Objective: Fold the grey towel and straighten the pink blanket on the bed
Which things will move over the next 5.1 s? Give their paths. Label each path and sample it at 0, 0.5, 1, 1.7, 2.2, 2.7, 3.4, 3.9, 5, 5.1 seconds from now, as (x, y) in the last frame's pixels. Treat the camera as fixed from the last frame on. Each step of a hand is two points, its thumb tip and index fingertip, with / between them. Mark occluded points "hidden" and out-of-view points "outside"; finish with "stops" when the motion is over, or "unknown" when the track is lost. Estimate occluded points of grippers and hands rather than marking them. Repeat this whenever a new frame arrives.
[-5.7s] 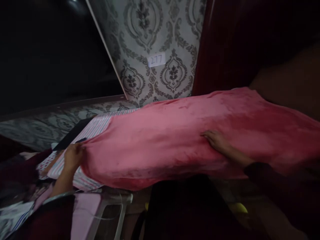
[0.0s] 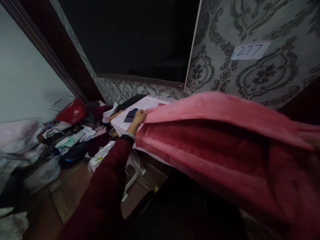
pink fleece blanket: (245, 150) (240, 147) (246, 145) (266, 153) (250, 149) (225, 140) (197, 133) (191, 124) (208, 132) (223, 138)
left hand: (148, 111)/(145, 113) (144, 125)/(143, 126) (146, 125)/(142, 126) (144, 120)/(140, 119) (142, 126)/(143, 121) (142, 131)/(142, 125) (139, 130)/(142, 127) (139, 131)/(139, 124) (141, 127)/(142, 124) (140, 122)/(141, 118)

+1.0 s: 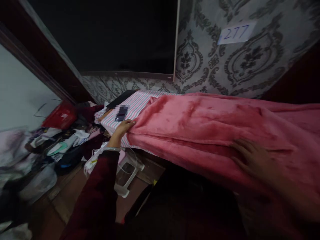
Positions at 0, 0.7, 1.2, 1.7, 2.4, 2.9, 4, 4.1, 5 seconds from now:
pink fleece blanket: (235, 133) (253, 139) (239, 137) (215, 130) (188, 126) (181, 118) (198, 124) (212, 128) (281, 145)
left hand: (137, 123)/(133, 125) (135, 118)/(130, 118) (133, 125)/(133, 119) (133, 129)/(133, 123) (130, 129)/(134, 125) (130, 130)/(130, 123) (132, 126)/(132, 122) (130, 120)/(131, 116) (130, 93)/(127, 87)
right hand: (236, 154)/(231, 147) (267, 151)/(253, 143) unknown

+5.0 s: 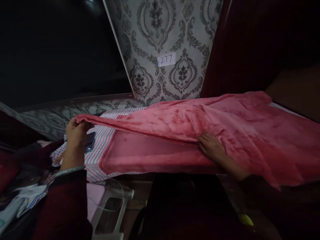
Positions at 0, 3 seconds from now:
left hand: (91, 123)/(86, 118) (137, 147)/(138, 139)

